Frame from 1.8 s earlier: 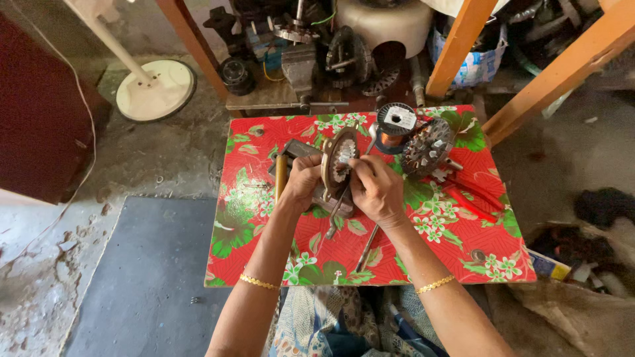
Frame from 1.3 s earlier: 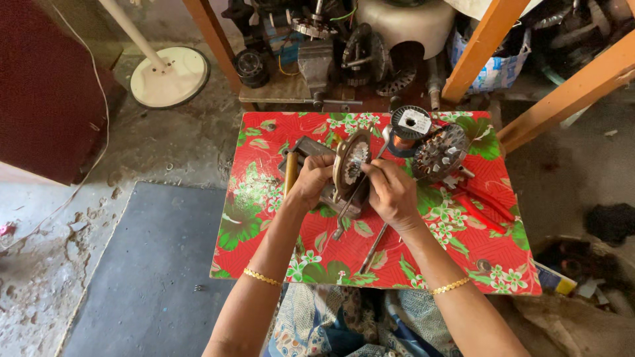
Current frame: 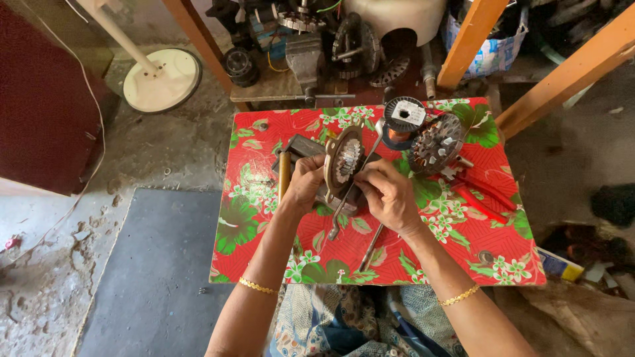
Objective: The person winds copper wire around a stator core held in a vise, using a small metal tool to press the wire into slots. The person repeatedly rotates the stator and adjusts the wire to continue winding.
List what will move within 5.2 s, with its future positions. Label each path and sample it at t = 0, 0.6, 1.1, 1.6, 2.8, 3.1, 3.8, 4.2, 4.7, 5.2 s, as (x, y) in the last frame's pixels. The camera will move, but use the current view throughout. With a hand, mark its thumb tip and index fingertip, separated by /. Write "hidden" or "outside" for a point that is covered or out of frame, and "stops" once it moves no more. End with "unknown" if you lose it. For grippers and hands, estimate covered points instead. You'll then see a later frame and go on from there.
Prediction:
thin copper wire strand: (355, 178) (357, 164) (353, 167) (355, 162) (355, 159) (356, 160) (359, 163) (360, 165) (366, 166) (378, 168)
left hand: (336, 165)/(341, 165) (335, 163)/(341, 162) (337, 161)/(340, 159) (334, 157)/(341, 157) (337, 161)/(338, 157) (337, 162)/(339, 158) (350, 163)/(349, 152) (355, 167)/(346, 156) stops
right hand: (358, 181)/(358, 177) (360, 169)/(361, 162) (355, 168)/(361, 166) (359, 162)/(362, 160) (349, 162)/(360, 160) (357, 161)/(361, 159) (360, 165)/(365, 166) (362, 168)/(362, 163) (370, 171)/(368, 165) (385, 170)/(381, 169)

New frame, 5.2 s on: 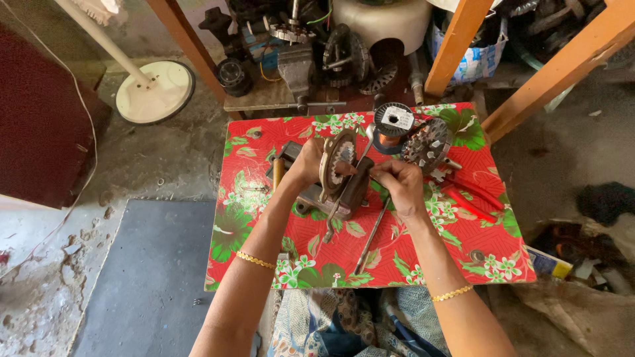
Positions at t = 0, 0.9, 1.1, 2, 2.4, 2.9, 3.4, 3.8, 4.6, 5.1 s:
thin copper wire strand: (369, 172) (389, 194) (383, 189) (361, 167) (409, 161) (362, 163) (353, 166) (348, 162) (402, 162) (352, 162)
left hand: (351, 172)/(341, 160) (328, 157)/(330, 156) (307, 164)/(308, 170) (321, 165)/(317, 164) stops
right hand: (376, 174)/(372, 173) (392, 199)/(390, 202) (384, 191)/(384, 194) (363, 170)/(363, 174) (414, 162)/(414, 168) (362, 170)/(364, 158) (356, 165)/(364, 172) (350, 162)/(354, 171) (407, 165)/(416, 161) (354, 167)/(356, 152)

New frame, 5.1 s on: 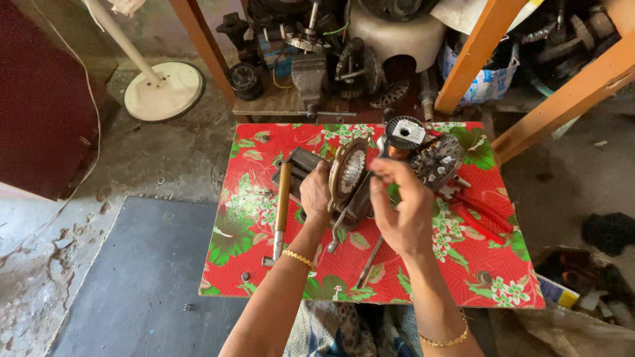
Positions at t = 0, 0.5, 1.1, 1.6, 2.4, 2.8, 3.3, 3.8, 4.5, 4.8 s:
thin copper wire strand: (371, 173) (359, 176) (356, 191) (357, 196) (362, 196) (355, 180) (350, 178) (349, 179) (351, 178) (357, 171)
left hand: (333, 172)/(327, 173) (334, 171)/(329, 172) (299, 160)/(316, 159) (356, 181)/(336, 161) (352, 188)/(335, 155) (351, 190)/(333, 156) (349, 199)/(334, 156) (334, 201)/(334, 164) (336, 173)/(341, 166) (338, 171)/(341, 169)
right hand: (374, 178)/(376, 163) (362, 178)/(364, 181) (360, 192)/(358, 197) (360, 197)/(358, 200) (364, 196)/(363, 197) (359, 181)/(363, 184) (352, 181)/(352, 180) (352, 178)/(358, 178) (353, 178)/(357, 177) (361, 172)/(362, 169)

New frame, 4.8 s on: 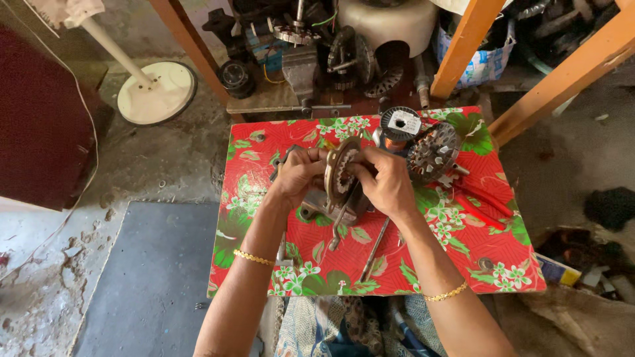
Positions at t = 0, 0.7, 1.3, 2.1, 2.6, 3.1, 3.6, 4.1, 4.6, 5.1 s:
thin copper wire strand: (349, 165) (357, 178) (353, 177) (370, 196) (362, 166) (388, 173) (413, 168) (344, 197) (375, 182) (359, 165)
left hand: (331, 165)/(334, 163) (331, 167)/(331, 159) (325, 165)/(327, 163) (330, 167)/(331, 169) (333, 169)/(333, 169) (337, 167)/(333, 162) (346, 177)/(344, 164) (331, 167)/(330, 157) (339, 171)/(332, 160) (341, 174)/(343, 161)
right hand: (354, 166)/(354, 163) (361, 178)/(364, 176) (356, 178)/(359, 180) (375, 199)/(373, 197) (364, 170)/(367, 174) (392, 172)/(395, 175) (416, 167)/(429, 149) (342, 202)/(346, 191) (381, 184)/(380, 189) (362, 164)/(366, 171)

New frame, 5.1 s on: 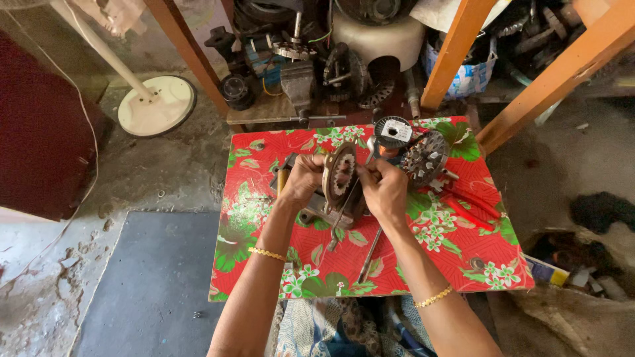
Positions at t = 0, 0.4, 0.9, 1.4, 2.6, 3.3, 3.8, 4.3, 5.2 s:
thin copper wire strand: (358, 169) (356, 172) (354, 174) (359, 172) (371, 188) (366, 192) (356, 203) (361, 188) (388, 174)
left hand: (341, 177)/(343, 165) (348, 176)/(347, 169) (345, 172)/(342, 168) (335, 165)/(332, 165) (333, 172)/(331, 165) (332, 185)/(330, 179) (324, 187)/(329, 183) (328, 180)/(331, 179) (320, 174)/(323, 170)
right hand: (361, 168)/(365, 174) (357, 173)/(359, 175) (350, 174)/(356, 179) (361, 173)/(363, 177) (372, 191)/(371, 189) (369, 194)/(369, 197) (359, 206)/(364, 204) (364, 192)/(366, 189) (392, 176)/(386, 175)

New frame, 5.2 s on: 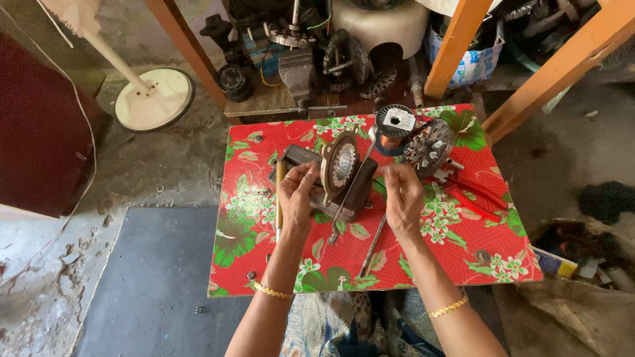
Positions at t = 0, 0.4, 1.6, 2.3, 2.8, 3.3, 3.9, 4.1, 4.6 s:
thin copper wire strand: (383, 170) (369, 174) (371, 176) (372, 176) (370, 191) (369, 205) (373, 191) (376, 178) (369, 182)
left hand: (314, 171)/(317, 167) (328, 172)/(330, 170) (334, 173)/(331, 170) (333, 171)/(333, 166) (324, 167)/(325, 167) (341, 226)/(340, 219) (363, 201)/(369, 185) (361, 205)/(369, 192) (374, 225)/(376, 206)
right hand: (387, 171)/(381, 171) (359, 200)/(374, 173) (359, 204)/(375, 175) (360, 202)/(374, 174) (367, 199)/(376, 186) (375, 204)/(381, 199) (379, 198)/(378, 189) (386, 181)/(380, 167) (373, 177)/(358, 172)

